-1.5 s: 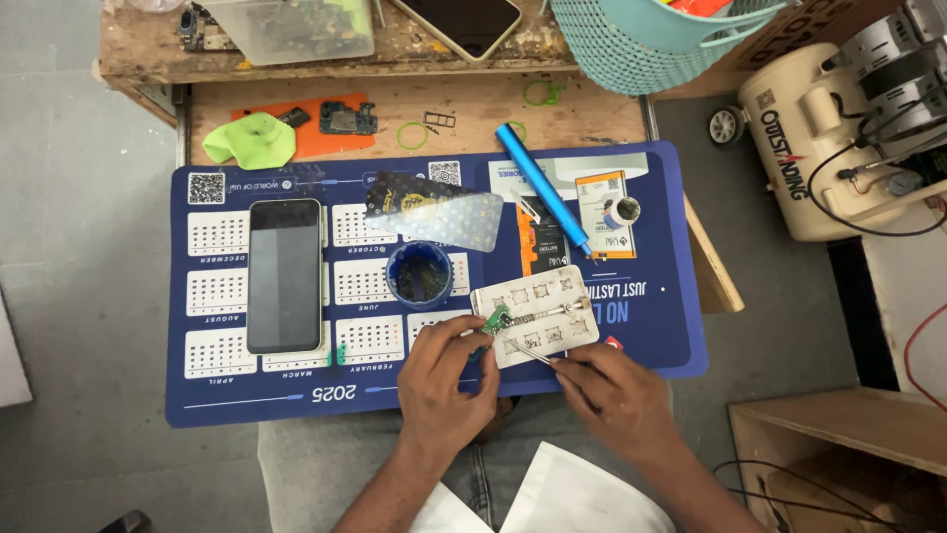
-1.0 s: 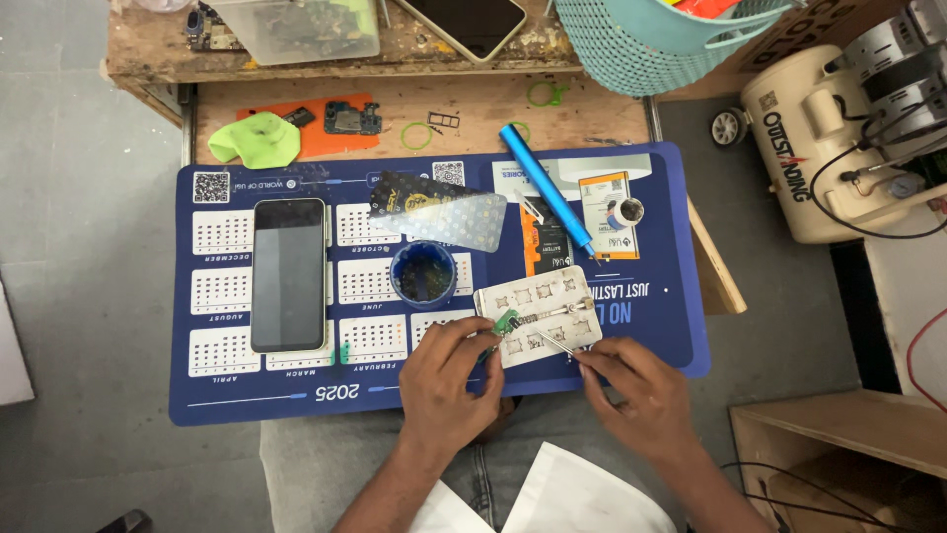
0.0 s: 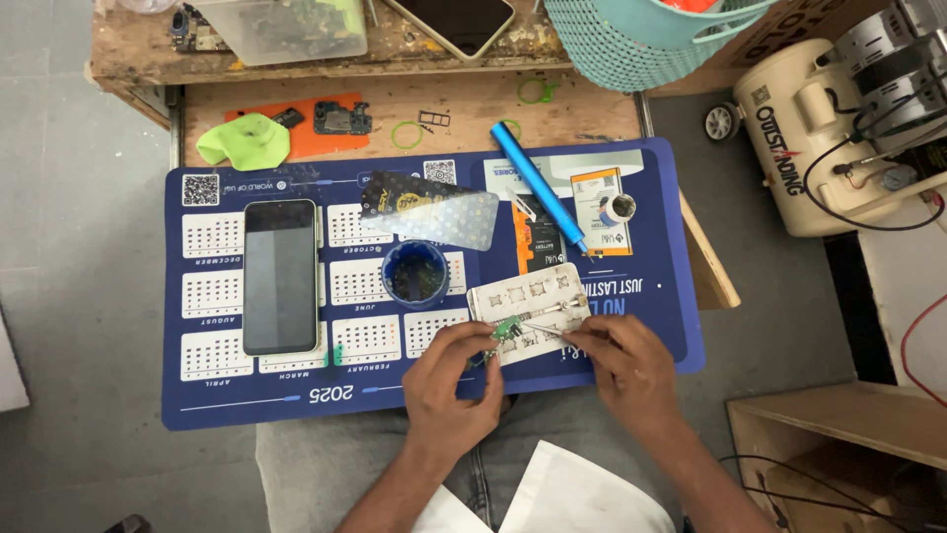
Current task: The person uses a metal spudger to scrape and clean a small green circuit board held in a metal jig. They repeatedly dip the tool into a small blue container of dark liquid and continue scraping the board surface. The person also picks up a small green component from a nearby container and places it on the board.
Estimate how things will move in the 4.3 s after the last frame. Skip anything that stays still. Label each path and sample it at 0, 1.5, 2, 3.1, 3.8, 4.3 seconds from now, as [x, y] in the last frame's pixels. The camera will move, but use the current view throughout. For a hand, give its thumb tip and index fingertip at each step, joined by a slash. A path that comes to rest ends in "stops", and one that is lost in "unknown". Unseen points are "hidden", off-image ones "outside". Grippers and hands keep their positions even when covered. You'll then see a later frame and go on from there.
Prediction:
small green circuit board: [505, 330] [505, 333] [508, 333] [519, 327] [573, 393] [577, 406]
thin metal tweezer-like spudger: [556, 335] [561, 334] [563, 339] [578, 326] [628, 380] [633, 383]
left hand: [492, 356]/[490, 341] [493, 358]/[494, 339] [494, 357]/[497, 338] [507, 351]/[509, 330] [550, 408]/[530, 349] [552, 422]/[515, 354]
right hand: [591, 351]/[570, 330] [606, 345]/[577, 329] [602, 352]/[570, 334] [609, 338]/[598, 321] [592, 418]/[598, 361] [594, 424]/[603, 395]

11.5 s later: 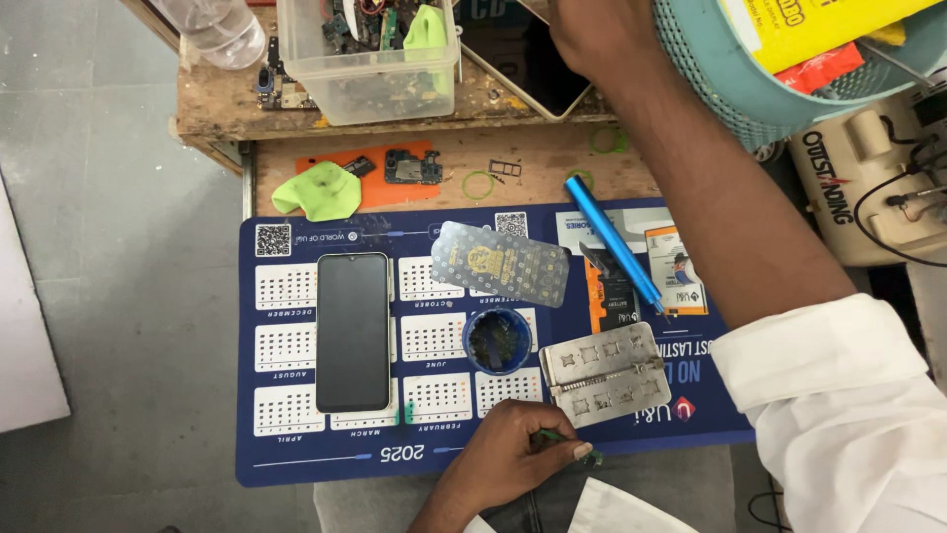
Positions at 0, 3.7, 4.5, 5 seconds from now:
small green circuit board: [562, 444] [567, 445] [580, 424] [571, 397]
thin metal tweezer-like spudger: hidden hidden [707, 400] [667, 366]
left hand: [585, 450]/[572, 448] [584, 452]/[575, 449] [577, 413]/[567, 419] [561, 404]/[562, 409]

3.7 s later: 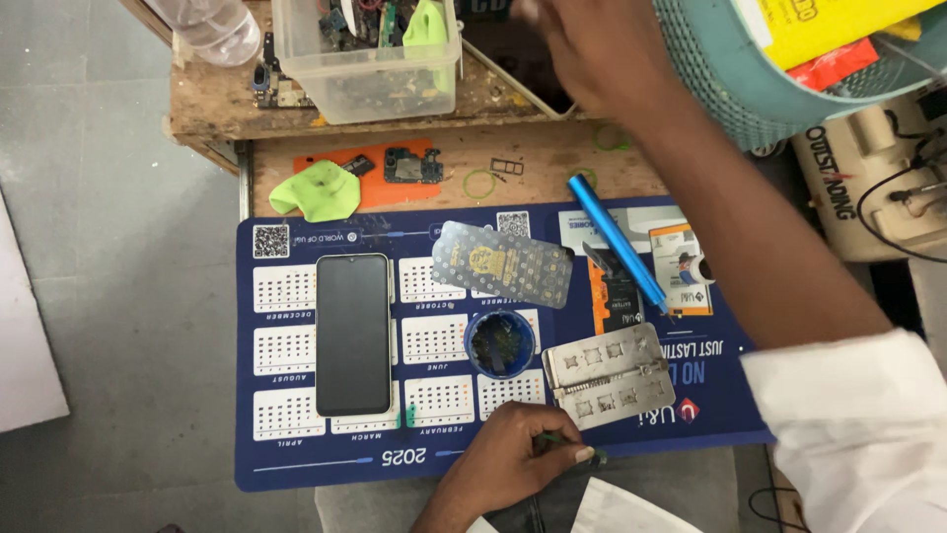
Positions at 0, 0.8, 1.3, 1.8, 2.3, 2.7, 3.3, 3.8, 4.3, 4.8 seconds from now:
small green circuit board: [568, 447] [581, 425] [572, 399] [573, 393] [574, 398] [580, 407] stops
thin metal tweezer-like spudger: hidden [709, 401] [669, 367] [637, 423] [607, 423] [608, 423] [617, 407] [561, 264] [541, 256] [541, 257]
left hand: [585, 454]/[576, 450] [578, 414]/[567, 420] [562, 405]/[563, 410] [564, 407]/[565, 405] [566, 409]/[564, 409] [568, 416]/[567, 414] stops

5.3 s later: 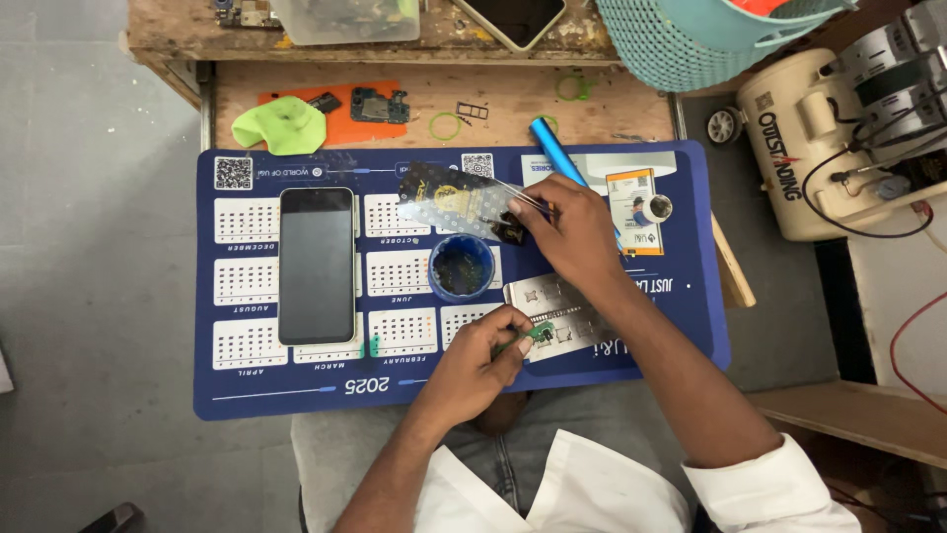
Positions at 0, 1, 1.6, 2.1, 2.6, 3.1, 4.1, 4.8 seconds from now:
small green circuit board: [539, 333] [535, 332] [521, 314] [520, 315] [520, 313] [519, 315] [519, 317] [516, 307]
thin metal tweezer-like spudger: [524, 197] [568, 351] [568, 304] [521, 195] [519, 193] [582, 268] [563, 352] [583, 273]
small round blue container: [462, 266] [462, 266] [462, 266] [462, 266] [462, 266] [462, 266] [462, 266] [442, 261]
left hand: [527, 344]/[529, 338] [526, 344]/[529, 343] [518, 329]/[522, 319] [517, 330]/[507, 273] [517, 329]/[507, 272] [516, 329]/[512, 279] [515, 330]/[516, 283] [510, 323]/[489, 261]
right hand: [517, 208]/[526, 203] [582, 353]/[572, 340] [575, 311]/[577, 302] [522, 207]/[526, 204] [521, 207]/[522, 202] [574, 276]/[579, 268] [564, 356]/[560, 343] [566, 273]/[575, 265]

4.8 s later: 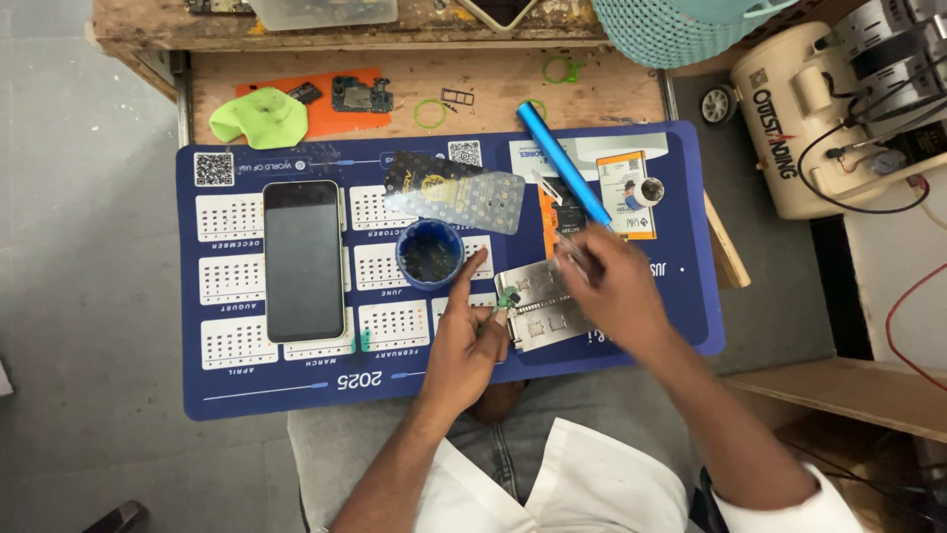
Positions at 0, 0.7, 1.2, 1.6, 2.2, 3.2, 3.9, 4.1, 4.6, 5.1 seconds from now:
thin metal tweezer-like spudger: [574, 262] [490, 182] [493, 181] [494, 179] [493, 184] [562, 364] [564, 354] [600, 337] [577, 336] [560, 327]
left hand: [502, 315]/[479, 253] [499, 317]/[483, 257] [499, 317]/[488, 259] [502, 313]/[493, 261] [503, 315]/[499, 269] stops
right hand: [557, 263]/[566, 254] [493, 203]/[500, 199] [492, 198]/[499, 190] [490, 200]/[502, 191] [492, 200]/[501, 190] [577, 353]/[550, 338] [577, 351]/[563, 326] [599, 328]/[595, 310] [585, 334]/[574, 317] [567, 327]/[565, 318]

